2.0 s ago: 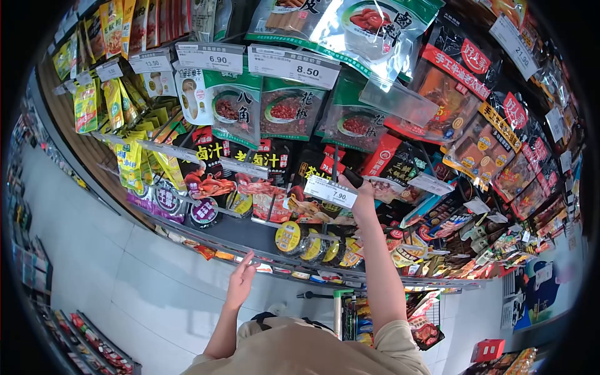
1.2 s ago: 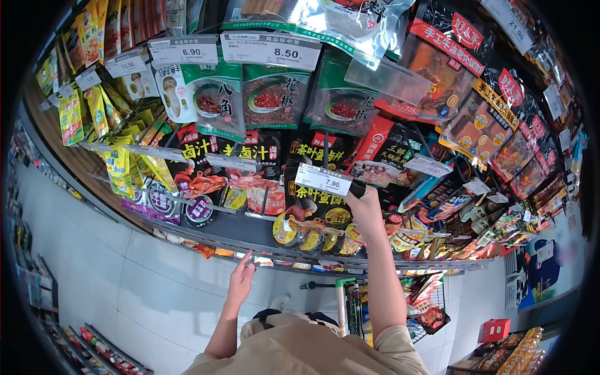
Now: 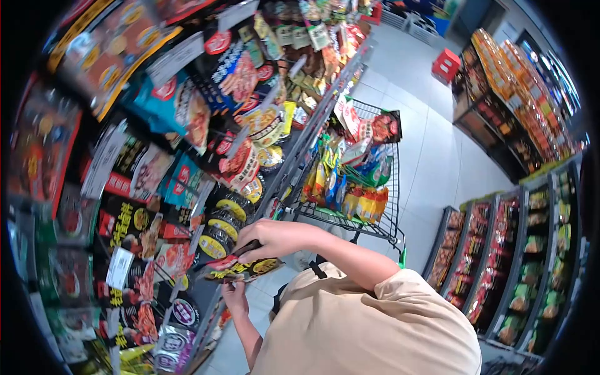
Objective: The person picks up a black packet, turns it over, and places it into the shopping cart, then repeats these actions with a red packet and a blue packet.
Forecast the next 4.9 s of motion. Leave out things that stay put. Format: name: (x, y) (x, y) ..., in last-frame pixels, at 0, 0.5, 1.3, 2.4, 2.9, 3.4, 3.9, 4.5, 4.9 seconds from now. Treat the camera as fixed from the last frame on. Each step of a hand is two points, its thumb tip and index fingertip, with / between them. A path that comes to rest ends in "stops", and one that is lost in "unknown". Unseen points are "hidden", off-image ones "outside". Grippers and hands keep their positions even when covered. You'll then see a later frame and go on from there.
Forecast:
black tea-egg seasoning packet: (240, 268) (319, 199) (354, 148) (343, 150) stops
left hand: (240, 280)/(233, 271) (291, 207)/(285, 192) (268, 225)/(260, 218) (286, 219)/(282, 212) (290, 230)/(286, 218) (262, 270)/(256, 259) (248, 275)/(239, 264) (225, 268)/(216, 257) (143, 201)/(125, 199)
right hand: (244, 261)/(239, 251) (352, 183)/(348, 184) (358, 136)/(356, 140) (388, 190)/(387, 188) (378, 246)/(381, 235) (355, 243)/(355, 231) (320, 231)/(307, 216) (315, 232)/(305, 219) (327, 228)/(320, 213)

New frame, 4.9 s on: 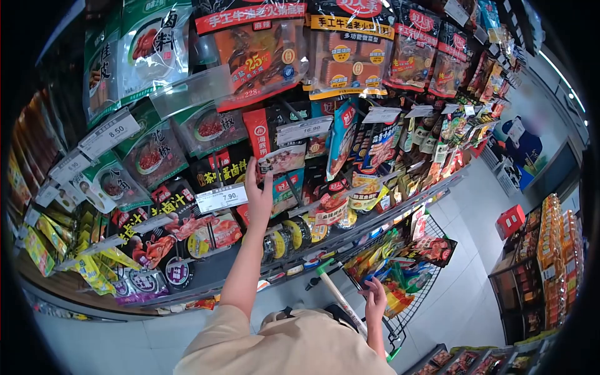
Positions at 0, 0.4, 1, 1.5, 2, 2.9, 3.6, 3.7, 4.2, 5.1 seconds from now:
red and black hot pot base packets: (277, 139) (276, 140) (278, 138) (281, 144) (285, 153) (293, 172) (299, 178) (306, 187) (320, 199) (362, 268)
left hand: (268, 173)/(253, 158) (270, 151)/(253, 138) (280, 157)/(265, 140) (287, 170)/(273, 152) (282, 178)/(273, 162) (285, 197)/(278, 182) (293, 208)/(284, 190) (297, 214)/(286, 193) (305, 227)/(293, 203) (337, 286)/(336, 267)
right hand: (370, 291)/(372, 278) (372, 292)/(376, 280) (371, 291)/(375, 279) (368, 292)/(371, 279) (370, 293)/(373, 283) (367, 296)/(369, 285) (368, 291)/(369, 281) (367, 276)/(370, 264) (333, 224)/(342, 204) (378, 278)/(389, 261)

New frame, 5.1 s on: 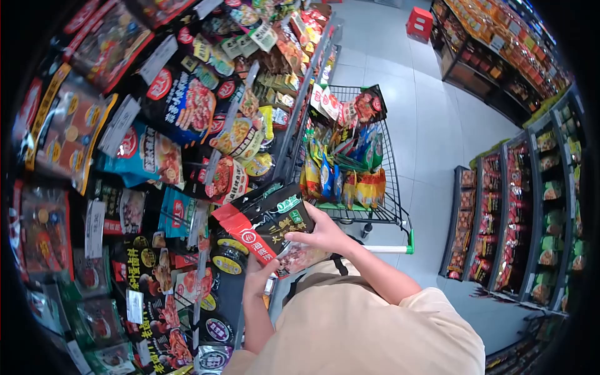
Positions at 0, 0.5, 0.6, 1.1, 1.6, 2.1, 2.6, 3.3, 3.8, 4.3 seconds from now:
red and black hot pot base packets: (275, 231) (301, 212) (310, 207) (336, 185) (342, 179) (343, 175) (340, 182) (333, 154) (311, 117) (328, 125)
left hand: (277, 260)/(264, 241) (284, 206)/(282, 188) (298, 198)/(296, 181) (332, 162)/(330, 155) (340, 153)/(333, 143) (344, 145)/(339, 137) (343, 157)/(338, 151) (331, 132)/(326, 129) (313, 100)/(305, 100) (329, 111)/(323, 110)
right hand: (287, 237)/(289, 202) (326, 214)/(323, 182) (333, 209)/(329, 178) (354, 183)/(352, 158) (362, 174)/(359, 154) (365, 173)/(362, 151) (360, 177)/(355, 155) (360, 160)/(365, 133) (398, 180)/(403, 167) (406, 202)/(411, 190)

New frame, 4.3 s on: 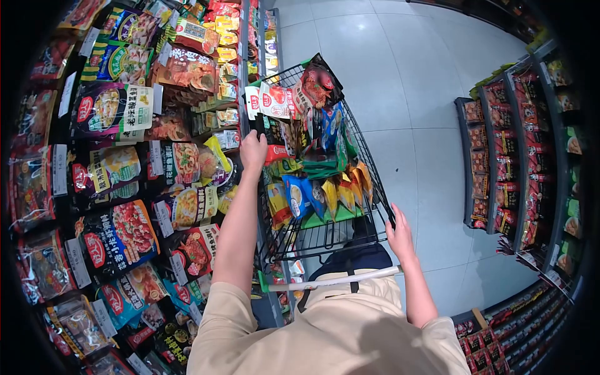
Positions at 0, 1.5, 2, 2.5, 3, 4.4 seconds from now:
left hand: (262, 135)/(257, 135) (270, 192)/(259, 186) (267, 268)/(262, 261) (264, 270)/(260, 262) (264, 273)/(259, 264) (274, 271)/(270, 260)
right hand: (390, 221)/(394, 203) (386, 224)/(385, 208) (381, 229)/(379, 216) (367, 251)/(366, 242) (372, 255)/(370, 245) (386, 241)/(383, 231)

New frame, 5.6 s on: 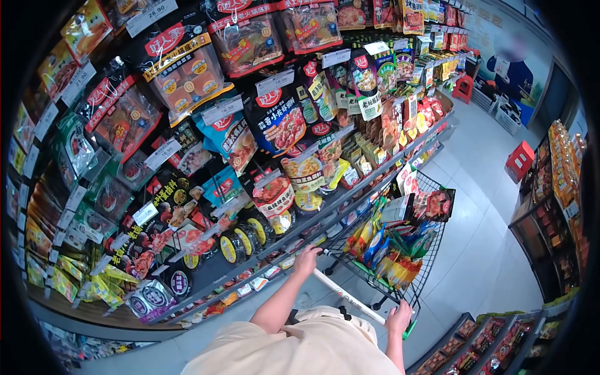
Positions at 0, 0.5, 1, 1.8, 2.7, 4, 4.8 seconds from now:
blue and black crayfish seasoning packet: (278, 120) (278, 120) (280, 121) (282, 121) (292, 129) (300, 139) (362, 227)
left hand: (316, 256)/(322, 250) (285, 198)/(283, 188) (252, 109)/(245, 106) (256, 100)/(254, 101) (259, 102)/(256, 100) (270, 111)/(272, 110) (346, 206)/(349, 202)
right hand: (395, 309)/(401, 301) (396, 307)/(402, 298) (399, 299)/(407, 290) (393, 293)/(399, 284) (389, 295)/(396, 287) (385, 301)/(391, 293) (399, 269)/(378, 261)

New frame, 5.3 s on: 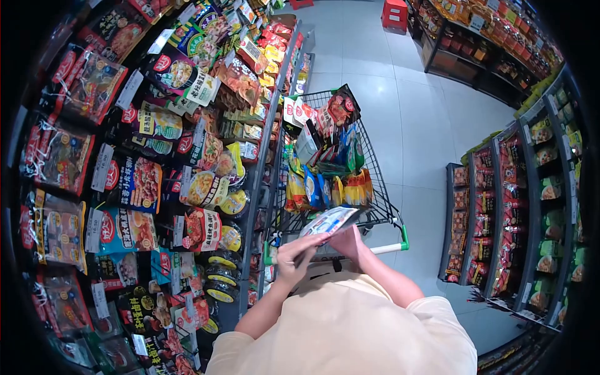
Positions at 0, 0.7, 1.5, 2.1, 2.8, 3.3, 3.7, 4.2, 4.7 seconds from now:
blue and black crayfish seasoning packet: (328, 223) (329, 224) (302, 173) (279, 147) (300, 166) (309, 171) (308, 169) (308, 162) (307, 155)
bright blue pouch: (312, 188) (312, 188) (312, 188) (311, 185) (324, 194) (325, 198) stops
left hand: (312, 244)/(314, 235) (308, 241)/(305, 232) (269, 177)/(267, 172) (262, 153)/(263, 159) (286, 170)/(286, 175) (300, 176)/(300, 180) (297, 174)/(297, 177) (300, 163)/(299, 165) (300, 155)/(298, 157)
right hand: (345, 211)/(328, 210) (363, 204)/(345, 203) (347, 182)/(338, 181) (301, 192)/(312, 189) (334, 199)/(337, 202) (328, 207)/(330, 200) (331, 198)/(334, 202) (333, 195)/(338, 200) (335, 198)/(341, 202)

